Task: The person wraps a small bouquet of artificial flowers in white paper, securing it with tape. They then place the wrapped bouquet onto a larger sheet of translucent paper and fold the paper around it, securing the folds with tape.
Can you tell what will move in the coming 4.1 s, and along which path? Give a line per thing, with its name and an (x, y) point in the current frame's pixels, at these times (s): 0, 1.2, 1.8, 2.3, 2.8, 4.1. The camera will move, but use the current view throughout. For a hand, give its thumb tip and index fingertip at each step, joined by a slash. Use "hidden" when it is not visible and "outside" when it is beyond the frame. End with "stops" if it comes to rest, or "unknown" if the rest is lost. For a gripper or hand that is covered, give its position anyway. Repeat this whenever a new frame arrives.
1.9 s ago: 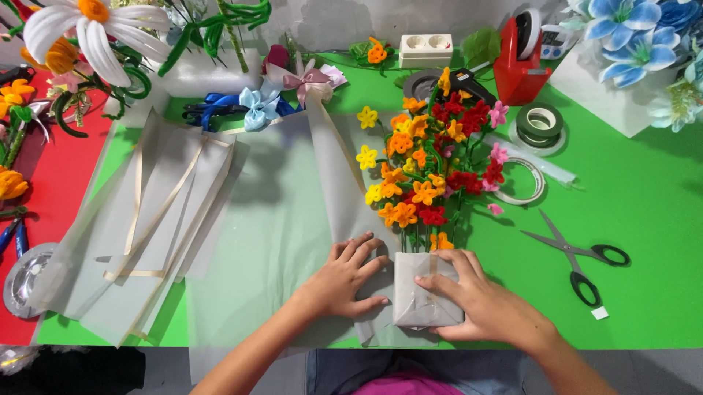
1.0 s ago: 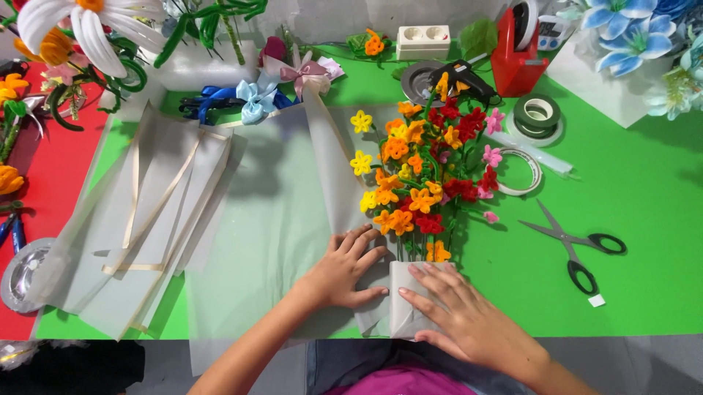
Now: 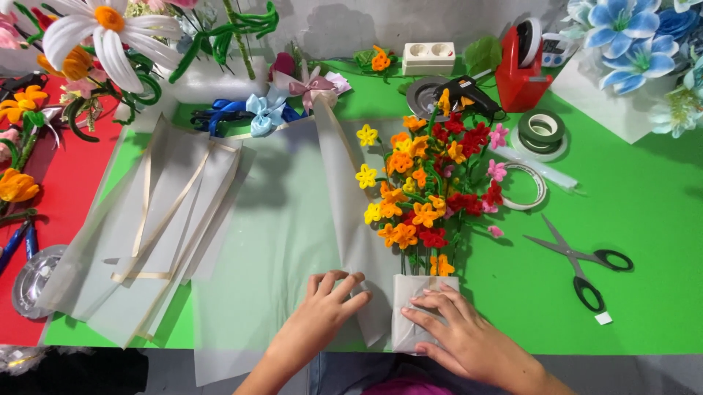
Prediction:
folded translucent wrapping sheet: (359, 214) (359, 214) (362, 211) (373, 207) stops
left hand: (322, 306)/(363, 296) (352, 320)/(383, 304) (360, 312)/(380, 307) (372, 302)/(396, 302) (389, 317)/(398, 300) (384, 283)/(395, 287)
right hand: (417, 350)/(405, 311) (416, 350)/(404, 312) (414, 349)/(404, 312) (413, 349)/(409, 313) (414, 351)/(404, 319) (414, 346)/(396, 326)

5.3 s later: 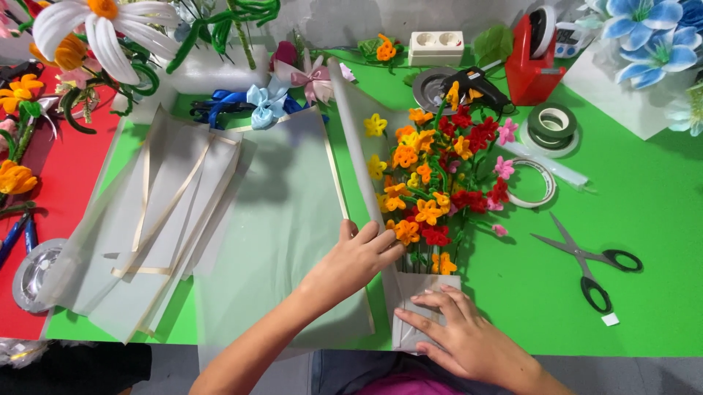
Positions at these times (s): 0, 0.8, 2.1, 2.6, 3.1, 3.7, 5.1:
left hand: (366, 248)/(391, 249) (347, 232)/(370, 209) (378, 269)/(402, 274) (383, 271)/(399, 276) (373, 276)/(403, 254) (335, 258)/(394, 247) (317, 113)/(308, 92)

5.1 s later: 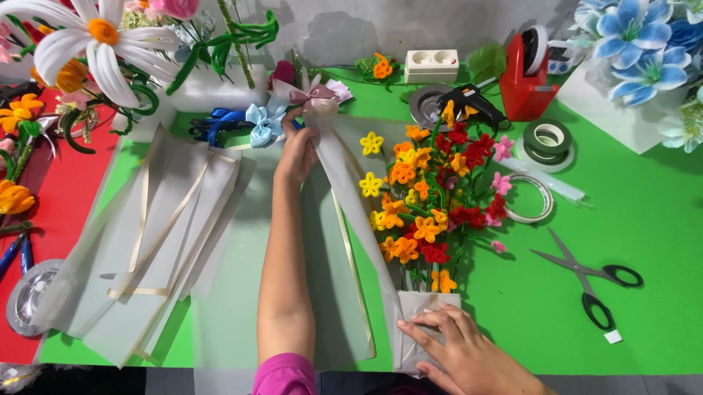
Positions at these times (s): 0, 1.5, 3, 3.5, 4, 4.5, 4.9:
left hand: (312, 132)/(304, 112) (379, 290)/(398, 294) (405, 289)/(403, 286) (399, 295)/(399, 300) (371, 264)/(393, 257) (386, 273)/(400, 271) (328, 186)/(358, 167)

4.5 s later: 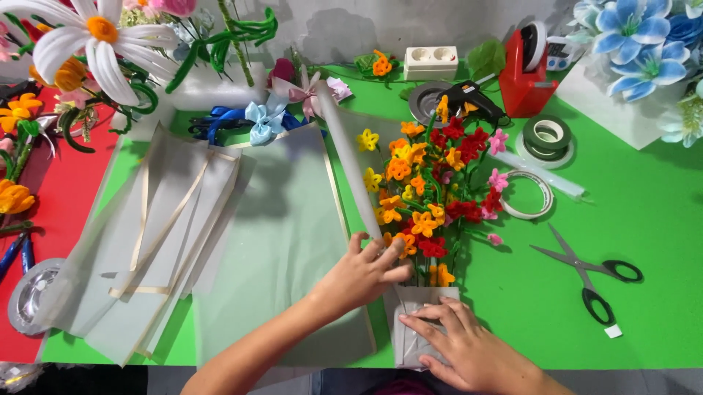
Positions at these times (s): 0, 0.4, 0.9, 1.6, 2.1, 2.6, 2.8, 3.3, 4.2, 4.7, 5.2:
left hand: (388, 269)/(402, 267) (329, 182)/(359, 163) (309, 131)/(323, 124) (395, 287)/(403, 285) (382, 281)/(402, 287) (368, 297)/(391, 296) (364, 301)/(397, 289) (382, 294)/(403, 291) (410, 361)/(403, 333) (409, 352)/(399, 326) (403, 350)/(397, 331)
right hand: (420, 360)/(404, 318) (421, 359)/(405, 315) (421, 357)/(406, 313) (421, 360)/(407, 317) (421, 361)/(406, 318) (421, 360)/(408, 318) (421, 360)/(406, 318) (423, 360)/(408, 319) (420, 355)/(404, 315) (425, 348)/(405, 309) (404, 299)/(394, 291)

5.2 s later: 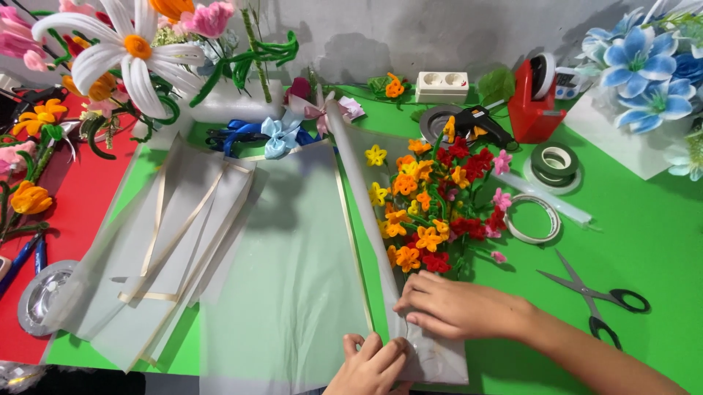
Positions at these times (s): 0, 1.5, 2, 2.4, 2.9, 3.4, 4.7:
piece of clear tape: hidden hidden (561, 95) (554, 130) (547, 133) (547, 136) (419, 296)
right hand: (408, 319)/(398, 311) (556, 97)/(552, 103) (557, 98)/(561, 107) (560, 131)/(557, 131) (550, 135)/(548, 130) (554, 134)/(552, 133) (425, 292)/(422, 293)

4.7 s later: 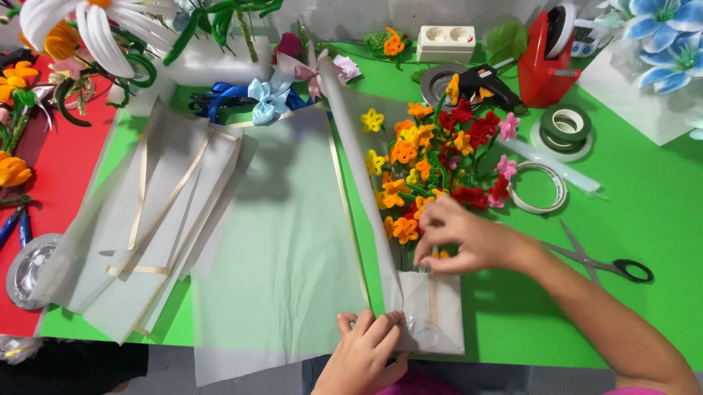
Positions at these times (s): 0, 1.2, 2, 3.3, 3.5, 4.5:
piece of clear tape: (416, 269) (394, 282) (404, 286) (398, 292) (395, 293) (398, 286)
right hand: (423, 264)/(420, 265) (401, 292)/(385, 280) (424, 307)/(403, 282) (411, 320)/(394, 291) (406, 317)/(381, 289) (416, 325)/(390, 276)

